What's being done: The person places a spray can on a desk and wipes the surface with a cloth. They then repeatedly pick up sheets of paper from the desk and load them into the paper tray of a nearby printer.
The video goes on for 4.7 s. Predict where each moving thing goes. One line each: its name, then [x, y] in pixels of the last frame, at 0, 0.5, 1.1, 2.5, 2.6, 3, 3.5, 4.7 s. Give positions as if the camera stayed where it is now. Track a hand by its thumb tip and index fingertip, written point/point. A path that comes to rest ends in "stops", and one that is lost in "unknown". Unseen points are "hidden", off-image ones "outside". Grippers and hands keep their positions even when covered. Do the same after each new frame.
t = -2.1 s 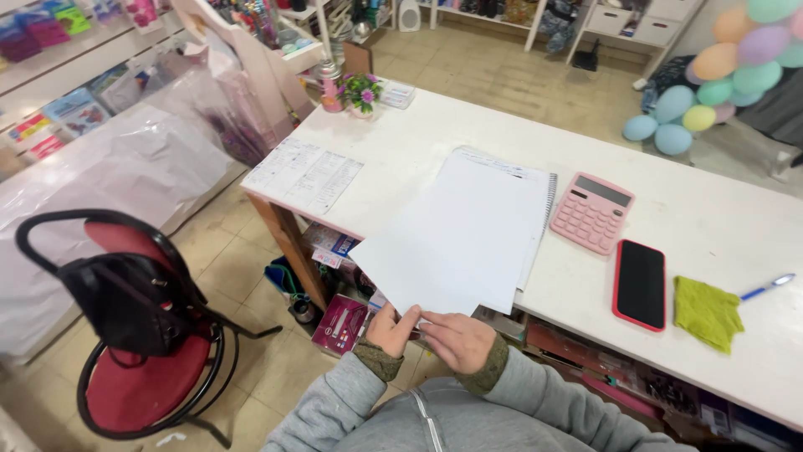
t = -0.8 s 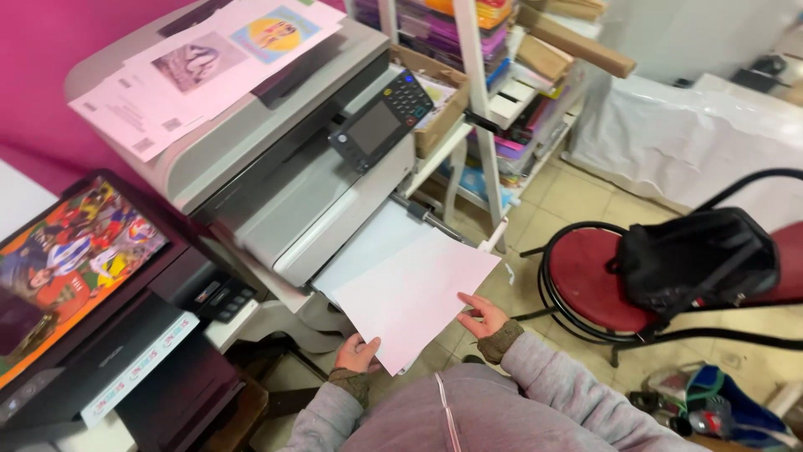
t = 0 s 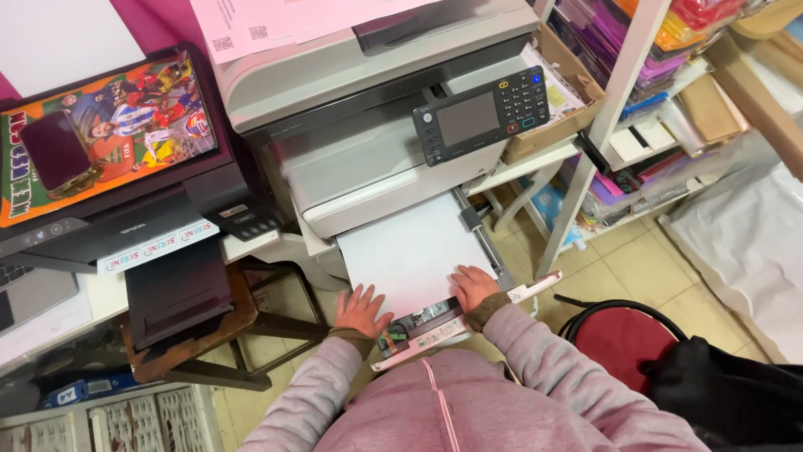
white sheet of paper: [410, 256] [416, 261] [413, 259] hidden hidden hidden hidden [401, 293]
left hand: [387, 312]/[377, 287] [403, 321]/[385, 289] [407, 336]/[395, 303] outside outside outside outside [493, 432]/[506, 422]
right hand: [457, 287]/[453, 273] [438, 286]/[452, 263] [443, 294]/[454, 274] outside outside outside outside outside

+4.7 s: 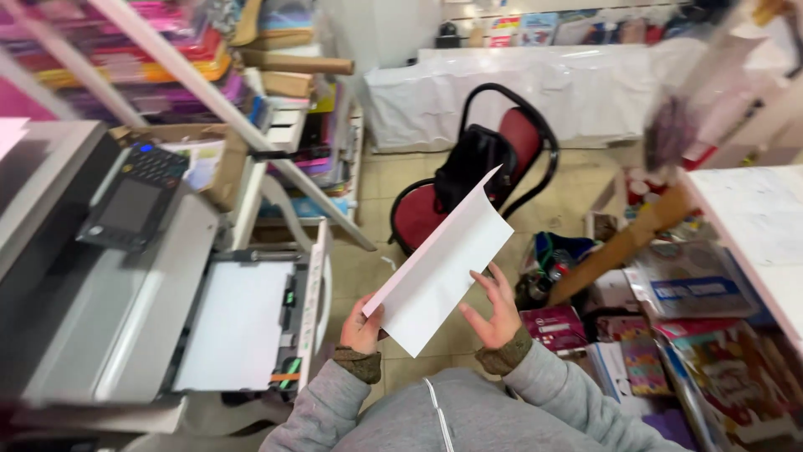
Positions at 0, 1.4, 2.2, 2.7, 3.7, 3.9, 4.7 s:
white sheet of paper: [439, 266] [251, 325] [242, 322] [241, 317] hidden hidden hidden
left hand: [381, 307]/[383, 296] [254, 384]/[237, 392] [309, 367]/[290, 365] [309, 354]/[303, 354] [714, 395]/[719, 388] [801, 432]/[801, 427] outside
right hand: [462, 310]/[471, 276] [310, 314]/[300, 299] [294, 316]/[290, 301] [318, 323]/[310, 311] [741, 421]/[764, 399] outside outside

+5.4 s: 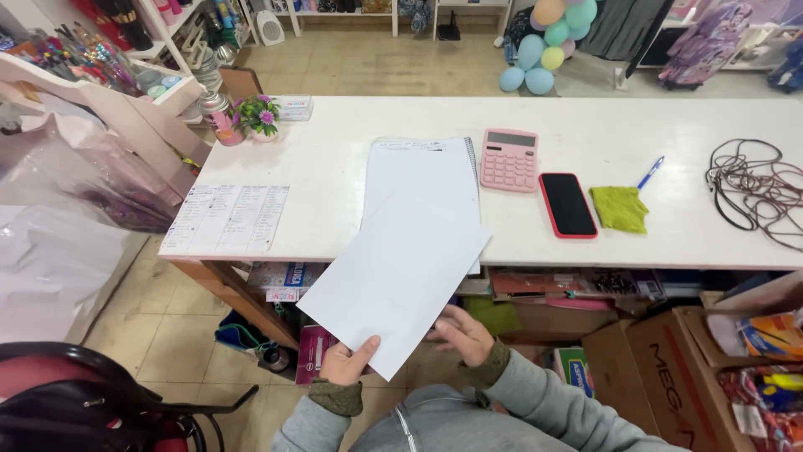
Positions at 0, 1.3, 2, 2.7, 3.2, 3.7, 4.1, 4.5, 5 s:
white sheet of paper: [395, 279] [275, 441] [311, 422] [306, 419] [234, 419] outside outside outside outside
left hand: [373, 338]/[377, 334] outside outside outside outside outside outside outside outside
right hand: [439, 328]/[430, 317] [341, 432]/[333, 413] [365, 438]/[366, 406] [360, 433]/[357, 405] [312, 404]/[310, 383] outside outside outside outside

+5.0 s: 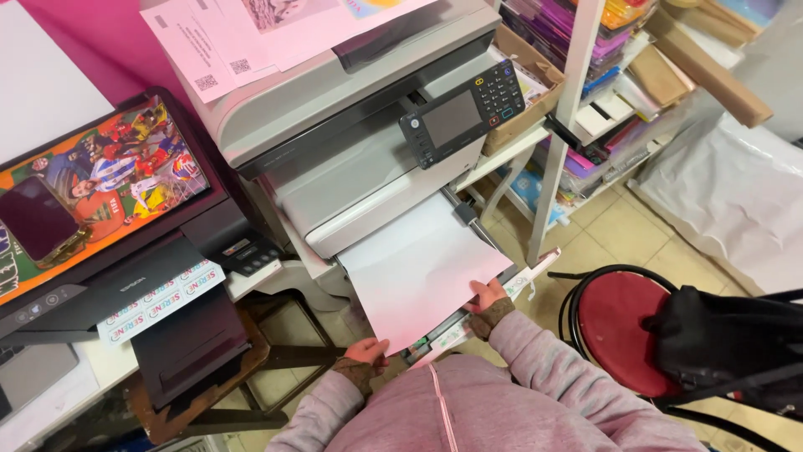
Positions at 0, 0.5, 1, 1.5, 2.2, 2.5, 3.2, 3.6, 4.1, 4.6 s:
white sheet of paper: [422, 270] [413, 260] [412, 257] [418, 259] [409, 265] stops
left hand: [389, 338]/[389, 345] [386, 322]/[384, 324] [413, 328]/[393, 307] [424, 336]/[398, 313] [462, 359]/[466, 344] outside outside outside outside outside
right hand: [471, 281]/[473, 270] [467, 280]/[459, 285] [450, 283]/[453, 258] [451, 290]/[454, 262] [477, 356]/[481, 338] outside outside outside outside outside

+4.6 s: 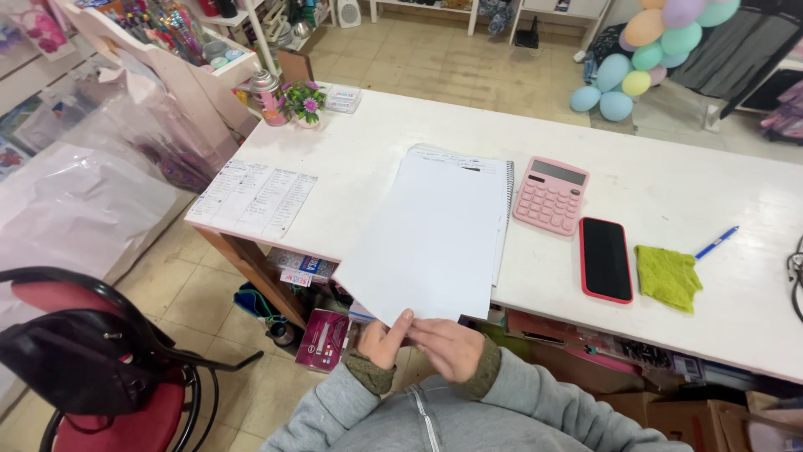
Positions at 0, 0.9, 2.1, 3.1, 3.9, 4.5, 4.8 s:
white sheet of paper: [420, 249] outside outside outside stops
white sheet of paper: hidden hidden hidden hidden [415, 247] [442, 206] [449, 206]
left hand: [407, 316]/[409, 312] outside outside outside outside/[259, 437] [411, 317]/[412, 309] [427, 304]/[427, 298]
right hand: [427, 342]/[418, 327] outside outside outside [312, 426]/[297, 410] [470, 284]/[468, 271] [470, 288]/[469, 280]

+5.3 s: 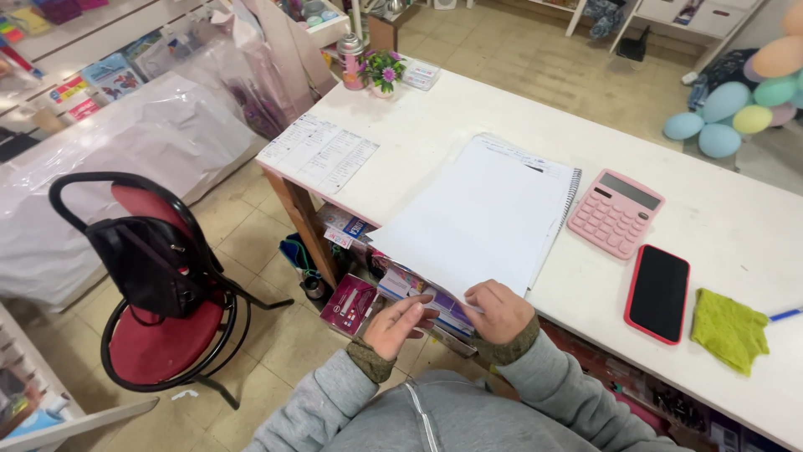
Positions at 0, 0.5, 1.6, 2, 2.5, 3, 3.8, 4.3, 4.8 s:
white sheet of paper: [465, 222] [465, 223] [242, 321] outside outside outside outside outside outside
left hand: [416, 306]/[429, 297] [425, 305]/[425, 278] [237, 392]/[246, 375] outside outside outside outside outside outside
right hand: [459, 304]/[468, 299] [459, 307]/[458, 297] [298, 401]/[280, 385] outside/[128, 439] outside outside outside outside outside

